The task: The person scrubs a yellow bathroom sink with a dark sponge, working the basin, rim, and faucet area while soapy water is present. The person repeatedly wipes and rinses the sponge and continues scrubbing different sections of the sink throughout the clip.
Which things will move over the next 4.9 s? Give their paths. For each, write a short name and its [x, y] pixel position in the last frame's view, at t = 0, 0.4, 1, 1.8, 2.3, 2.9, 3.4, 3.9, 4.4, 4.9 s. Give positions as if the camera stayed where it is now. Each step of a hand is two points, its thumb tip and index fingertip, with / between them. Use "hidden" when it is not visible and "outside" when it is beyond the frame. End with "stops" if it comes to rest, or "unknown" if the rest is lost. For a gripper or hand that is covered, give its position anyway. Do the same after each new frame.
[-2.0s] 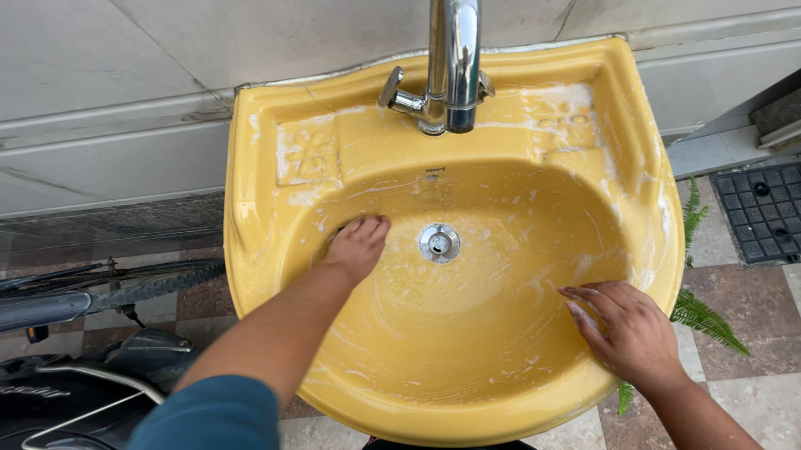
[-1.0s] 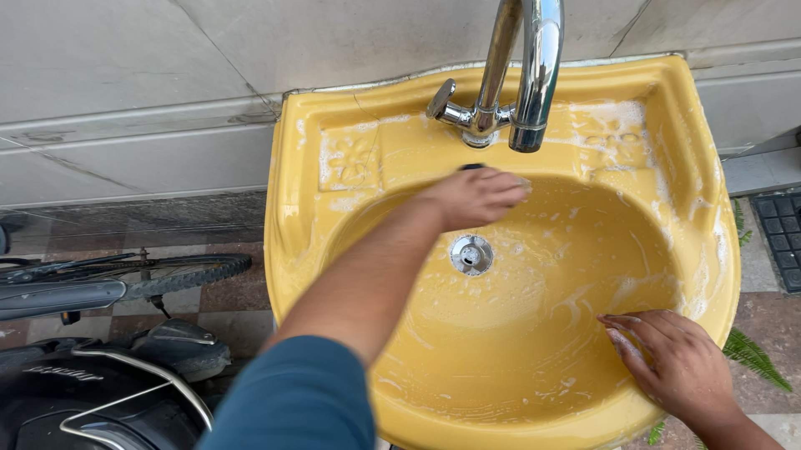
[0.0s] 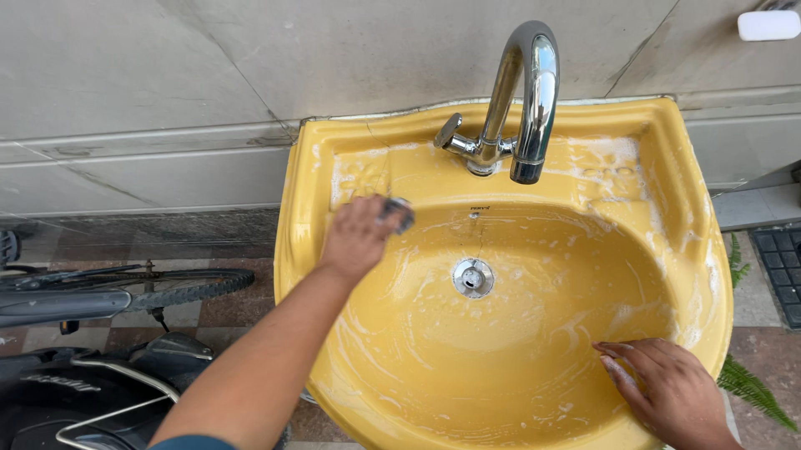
dark scrubbing sponge: [397, 214] [446, 175] [406, 190] [431, 182] [342, 226] [328, 181] [303, 167] [305, 200] [317, 197] [333, 214]
left hand: [377, 225]/[398, 207] [438, 175]/[427, 156] [396, 203]/[398, 176] [414, 194]/[417, 168] [326, 236]/[329, 212] [333, 195]/[316, 167] [310, 182]/[282, 166] [318, 208]/[284, 177] [314, 214]/[303, 174] [327, 218]/[314, 180]

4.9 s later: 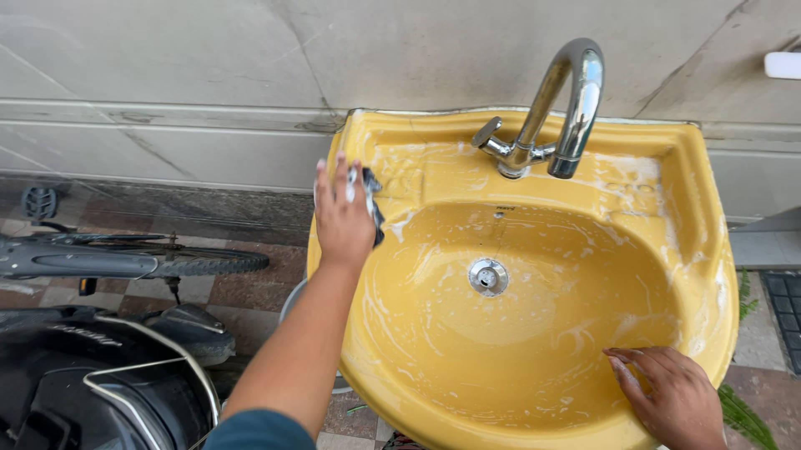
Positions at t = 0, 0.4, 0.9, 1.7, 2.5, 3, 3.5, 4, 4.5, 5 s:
dark scrubbing sponge: [369, 198] [470, 176] [428, 165] [442, 182] [616, 218] [626, 160] [631, 171] [630, 178] [532, 180] [696, 196]
left hand: [363, 200]/[356, 163] [468, 181]/[451, 157] [422, 169]/[414, 157] [435, 192]/[423, 171] [468, 224]/[467, 201] [391, 210]/[378, 181] [387, 206]/[378, 183] stops
right hand: [612, 365]/[616, 353] [610, 367]/[615, 356] [609, 367]/[615, 358] [561, 300]/[562, 269] [635, 191]/[612, 188] [605, 166]/[638, 152] [621, 180]/[635, 163] [628, 192]/[636, 169] [543, 199]/[548, 184] [695, 218]/[701, 188]

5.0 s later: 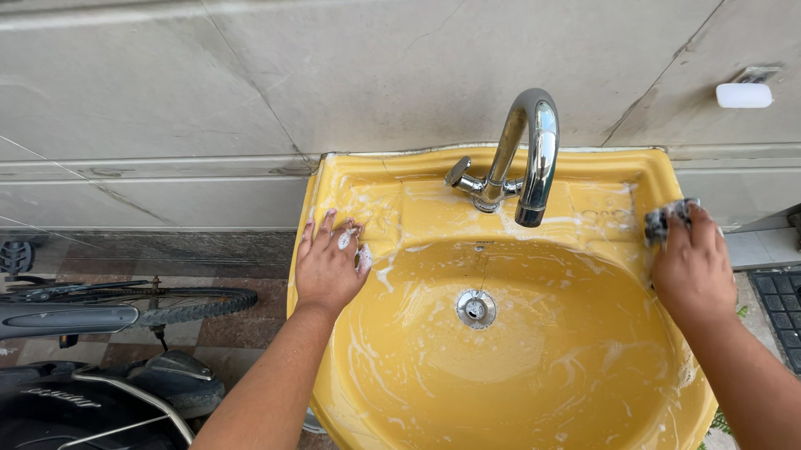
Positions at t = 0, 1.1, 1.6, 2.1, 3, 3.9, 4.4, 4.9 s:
dark scrubbing sponge: [666, 220] [581, 169] [536, 161] [475, 155] [525, 162] [577, 169] [430, 234] [434, 166]
right hand: [668, 243]/[670, 212] [588, 199]/[579, 170] [571, 166]/[548, 150] [515, 157]/[484, 153] [558, 174]/[528, 167] [591, 209]/[584, 179] [448, 253]/[440, 231] [413, 190]/[437, 162]

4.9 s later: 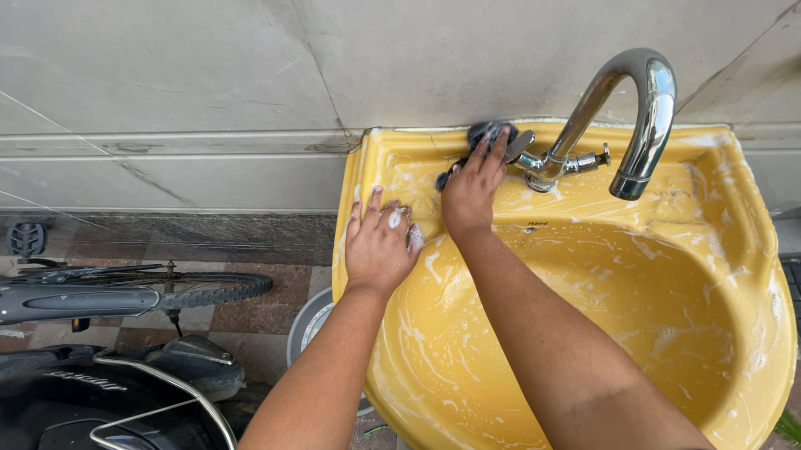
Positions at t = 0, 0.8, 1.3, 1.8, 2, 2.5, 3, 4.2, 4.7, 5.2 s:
dark scrubbing sponge: [486, 141] [431, 160] [580, 209] [539, 198] [606, 193] [675, 242] [729, 238] [427, 393] outside [573, 433]
left hand: [414, 230]/[405, 209] [411, 232]/[399, 214] [405, 231]/[394, 218] [404, 228]/[393, 212] [403, 227]/[393, 213] [403, 228]/[391, 212] [403, 228]/[392, 214] [397, 233]/[388, 214] [388, 311]/[401, 290] [432, 366]/[438, 343]
right hand: [461, 166]/[488, 137] [425, 187]/[441, 155] [594, 237]/[592, 221] [538, 228]/[546, 202] [618, 225]/[611, 202] [704, 287]/[688, 255] [708, 294]/[726, 252] [433, 448]/[430, 387] outside outside/[582, 432]

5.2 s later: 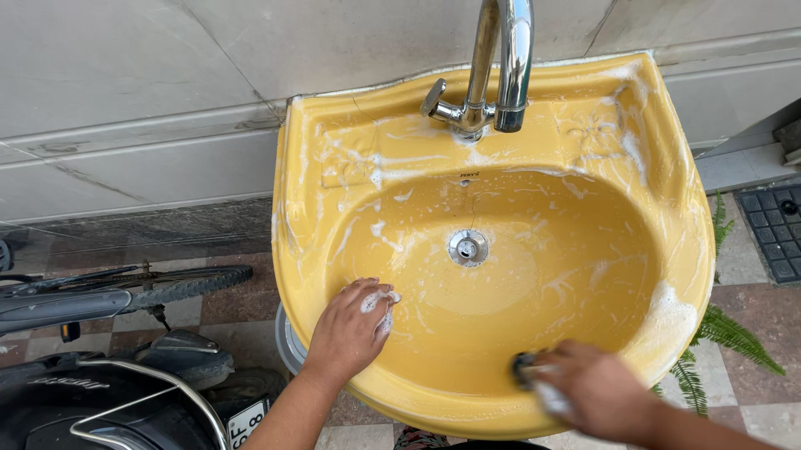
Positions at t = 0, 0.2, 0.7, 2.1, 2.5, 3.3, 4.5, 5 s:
dark scrubbing sponge: [527, 370] [426, 367] [385, 359] [347, 322] [366, 339] [344, 321] [370, 330] [318, 179]
left hand: [384, 324]/[389, 302] [402, 330]/[403, 297] [461, 407]/[430, 355] [373, 343]/[356, 326] [372, 355]/[364, 336] [353, 351]/[350, 315] [362, 344]/[360, 338] [315, 206]/[309, 179]
right hand: [550, 396]/[535, 368] [453, 402]/[445, 366] [455, 372]/[446, 359] [564, 354]/[555, 328] [564, 357]/[555, 327] [559, 359]/[552, 331] [562, 356]/[558, 325] [561, 359]/[567, 322]

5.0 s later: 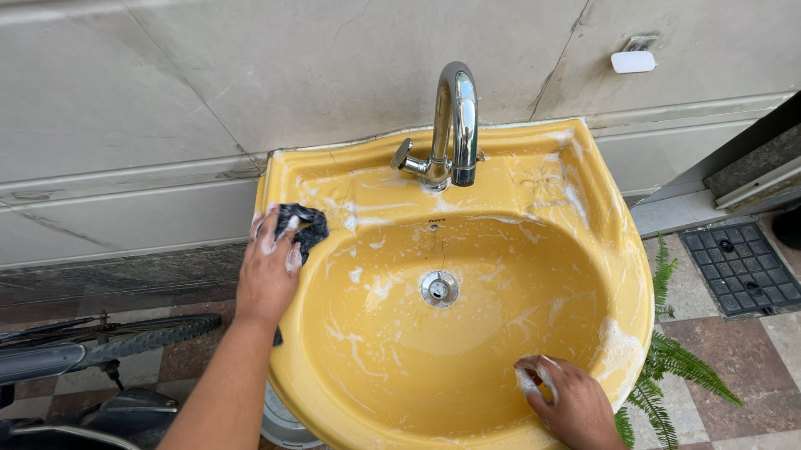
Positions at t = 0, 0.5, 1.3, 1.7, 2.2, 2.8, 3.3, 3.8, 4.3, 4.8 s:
dark scrubbing sponge: [300, 228] [324, 356] [267, 287] [285, 286] [280, 236] [284, 206] [282, 255] [288, 176] [357, 184] [345, 192]
left hand: [297, 252]/[293, 227] [303, 356]/[297, 348] [278, 288]/[252, 278] [302, 305]/[294, 276] [288, 233]/[264, 215] [296, 209]/[268, 193] [299, 253]/[267, 241] [306, 198]/[300, 172] [372, 189]/[345, 176] [352, 203]/[344, 180]
right hand: [530, 394]/[533, 357] [533, 385]/[528, 357] [532, 387]/[531, 360] [531, 384]/[531, 357] [532, 386]/[531, 359] [530, 382]/[530, 355] [531, 383]/[530, 358] [531, 379]/[532, 355] stops

